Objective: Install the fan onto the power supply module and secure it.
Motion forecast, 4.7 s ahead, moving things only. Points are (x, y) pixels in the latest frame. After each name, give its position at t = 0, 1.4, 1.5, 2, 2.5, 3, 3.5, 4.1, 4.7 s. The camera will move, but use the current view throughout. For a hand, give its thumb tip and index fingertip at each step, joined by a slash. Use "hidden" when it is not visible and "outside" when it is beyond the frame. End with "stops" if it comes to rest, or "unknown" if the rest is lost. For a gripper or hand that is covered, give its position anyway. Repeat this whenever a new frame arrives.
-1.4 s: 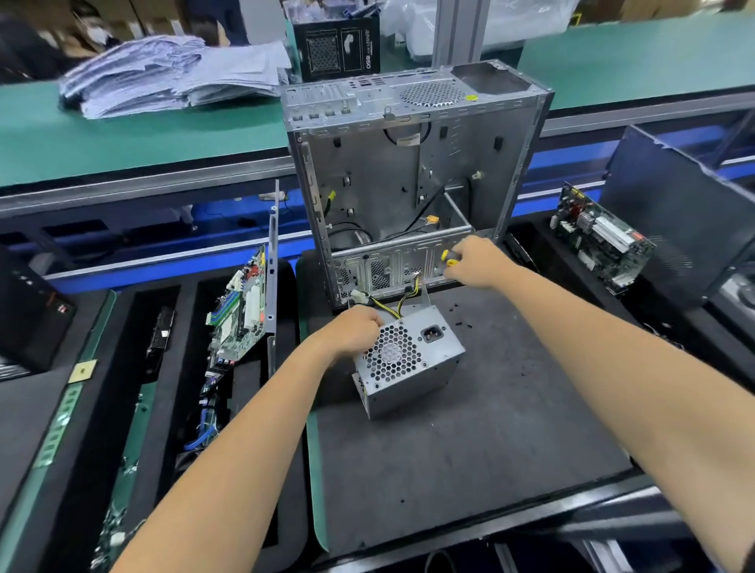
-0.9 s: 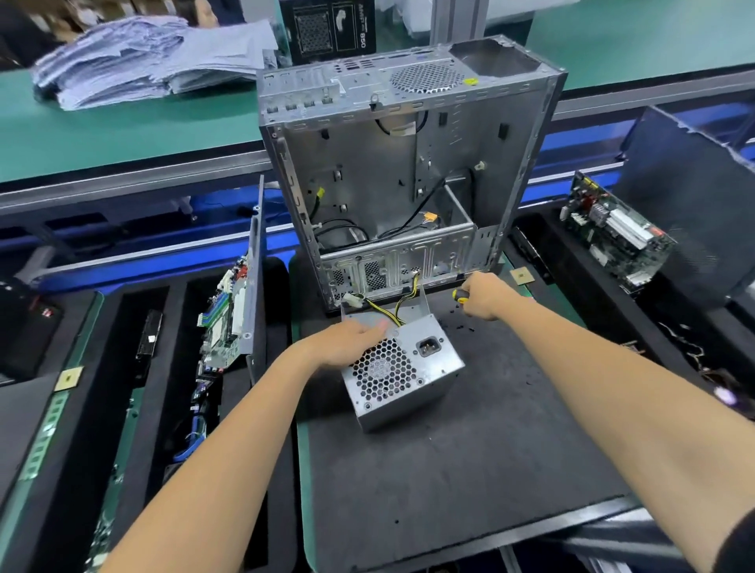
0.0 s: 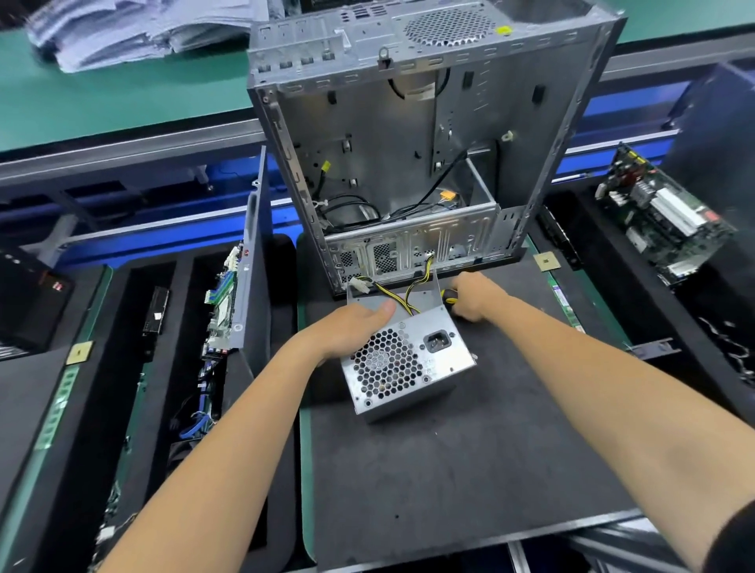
yellow and black screwdriver: (449, 297) (481, 291) (477, 298) (483, 301) (481, 304) (477, 305) (460, 241) (390, 208) (368, 229)
left hand: (395, 299)/(380, 316) (391, 258)/(391, 282) (387, 261)/(385, 285) (389, 273)/(385, 301) (410, 273)/(405, 301) (410, 273)/(405, 299) (420, 260)/(426, 247) (379, 285)/(376, 282) (362, 295)/(355, 294)
right hand: (459, 302)/(461, 303) (482, 304)/(496, 299) (478, 315)/(490, 307) (488, 309)/(496, 304) (488, 312)/(497, 312) (485, 314)/(495, 313) (416, 254)/(433, 237) (370, 166)/(399, 191) (344, 192)/(367, 214)

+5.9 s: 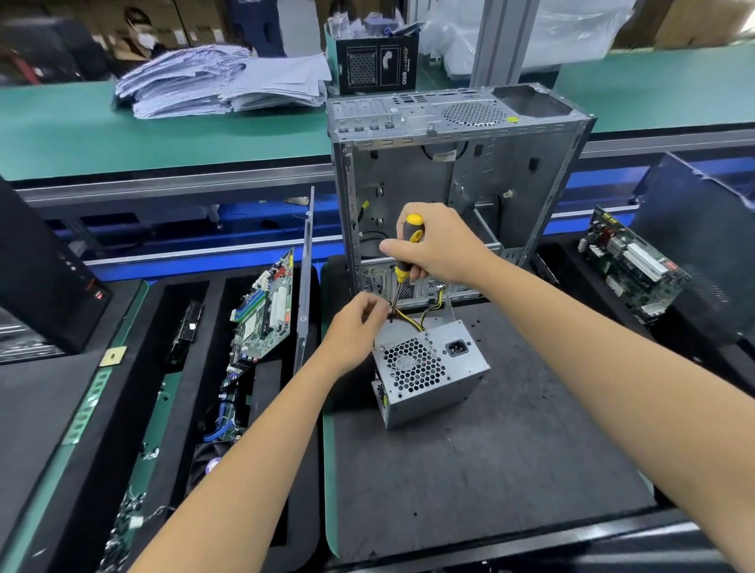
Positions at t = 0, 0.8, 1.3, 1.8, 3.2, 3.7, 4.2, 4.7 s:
yellow and black screwdriver: (405, 262) (401, 275) (392, 283) (384, 297) (384, 319) (384, 324) (379, 319) (379, 318)
left hand: (386, 301)/(388, 308) (387, 344)/(399, 348) (381, 349)/(388, 352) (378, 345)/(386, 346) (375, 348)/(380, 347) stops
right hand: (383, 240)/(403, 240) (380, 253)/(399, 254) (370, 262)/(390, 262) (360, 278)/(380, 277) (361, 284)/(390, 284) (377, 304)/(379, 294) (387, 303)/(378, 297) (374, 296)/(384, 297)

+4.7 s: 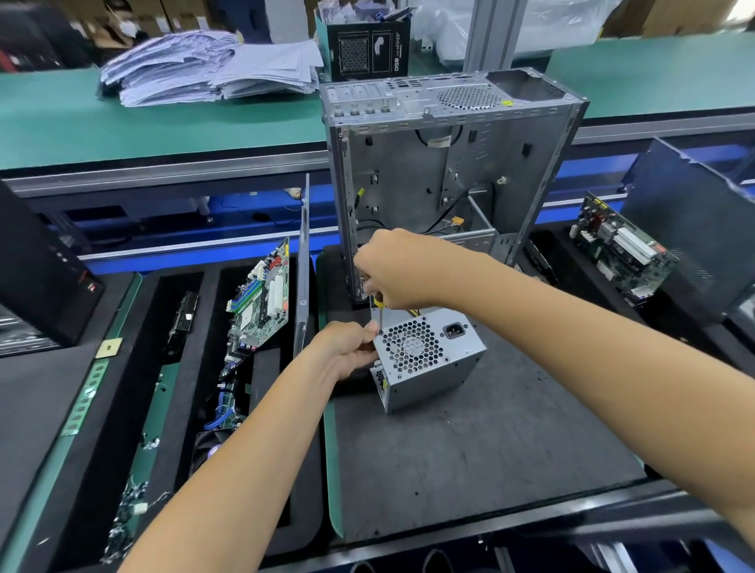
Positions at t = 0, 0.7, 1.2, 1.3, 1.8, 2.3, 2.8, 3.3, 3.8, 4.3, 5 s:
right hand: (373, 279)/(384, 278) (362, 275)/(384, 271) (357, 270)/(381, 268) (375, 286)/(381, 273) (371, 271)/(390, 275) (369, 281)/(386, 278) (381, 279)/(387, 276) (395, 275)/(382, 276) (366, 278)/(391, 267) (358, 267)/(391, 268) (380, 281)/(382, 270)

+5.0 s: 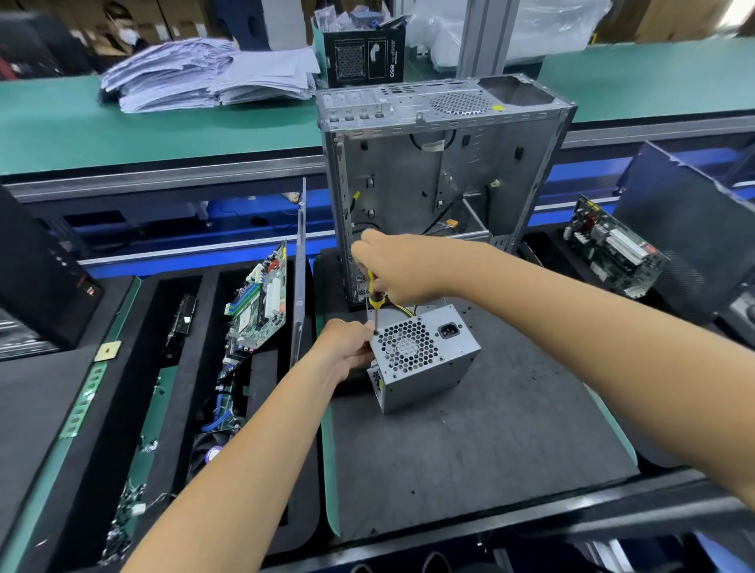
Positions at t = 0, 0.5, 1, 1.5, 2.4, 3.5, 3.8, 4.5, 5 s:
yellow and black screwdriver: (375, 293) (378, 293) (458, 252) (499, 295) hidden (459, 292) (484, 264) (435, 225) (432, 224)
left hand: (367, 337)/(373, 331) (371, 328)/(377, 329) (399, 293)/(408, 294) (453, 287)/(457, 296) (446, 290)/(450, 296) (441, 280)/(446, 285) (443, 242)/(447, 247) (422, 269)/(421, 283) (428, 295)/(427, 302)
right hand: (374, 281)/(376, 271) (362, 272)/(393, 269) (428, 216)/(440, 223) (474, 276)/(471, 285) (462, 316)/(454, 308) (460, 298)/(464, 302) (445, 249)/(444, 252) (411, 179)/(423, 191) (416, 180)/(429, 190)

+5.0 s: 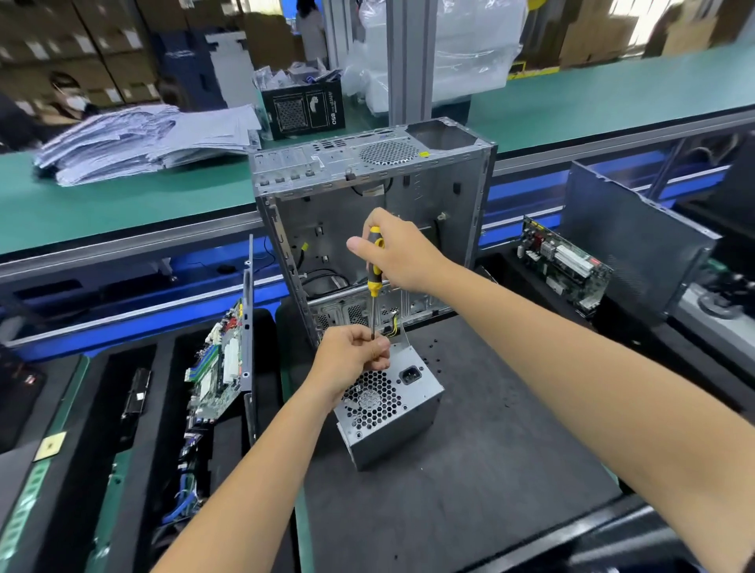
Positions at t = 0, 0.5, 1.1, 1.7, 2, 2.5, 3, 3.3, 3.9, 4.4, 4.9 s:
yellow and black screwdriver: (374, 274) (383, 277) (379, 297) (371, 319) (370, 319) (377, 336) (379, 338) (376, 338) (366, 328) (372, 336) (370, 335)
left hand: (383, 342)/(383, 350) (387, 341)/(381, 349) (400, 351)/(376, 355) (391, 368)/(373, 365) (385, 370)/(379, 372) (375, 372)/(362, 378) (371, 372)/(359, 372) (371, 372)/(360, 370) (378, 363)/(375, 367) (378, 366)/(374, 369) (371, 370)/(361, 368)
right hand: (351, 234)/(367, 240) (358, 245)/(373, 245) (351, 279)/(372, 276) (351, 316)/(362, 308) (361, 321)/(363, 315) (351, 310)/(371, 298) (358, 301)/(378, 299) (373, 310)/(372, 307) (372, 309)/(361, 307) (351, 306)/(359, 299) (346, 298)/(368, 301)

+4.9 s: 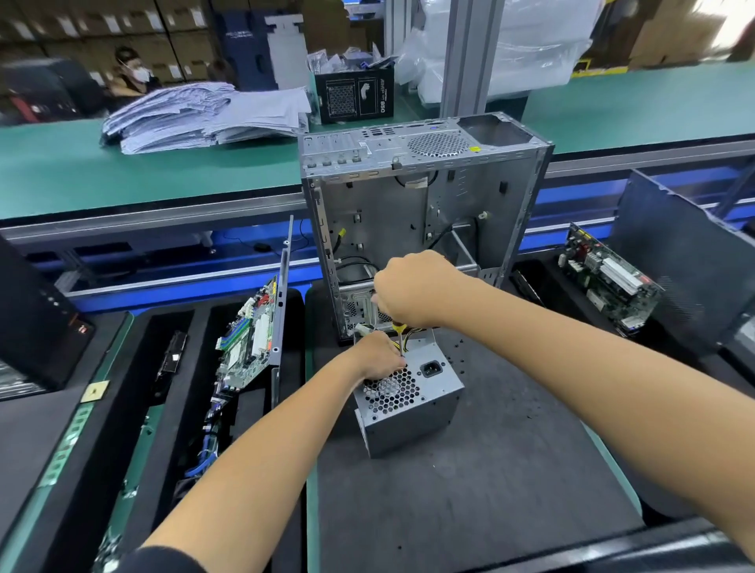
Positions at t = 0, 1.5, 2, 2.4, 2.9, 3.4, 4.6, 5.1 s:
yellow and black screwdriver: (399, 327) (401, 320) (402, 323) (404, 328) (404, 331) (401, 328) (474, 324) (462, 338)
left hand: (395, 362)/(386, 359) (399, 361)/(392, 365) (397, 364)/(389, 364) (395, 364)/(388, 364) (395, 362)/(389, 367) (398, 363)/(392, 367) (447, 335)/(452, 340) (443, 330)/(445, 332)
right hand: (379, 288)/(401, 293) (406, 296)/(398, 299) (409, 302)/(398, 297) (385, 293)/(411, 293) (395, 292)/(410, 295) (388, 298)/(407, 293) (461, 316)/(464, 315) (469, 352)/(476, 345)

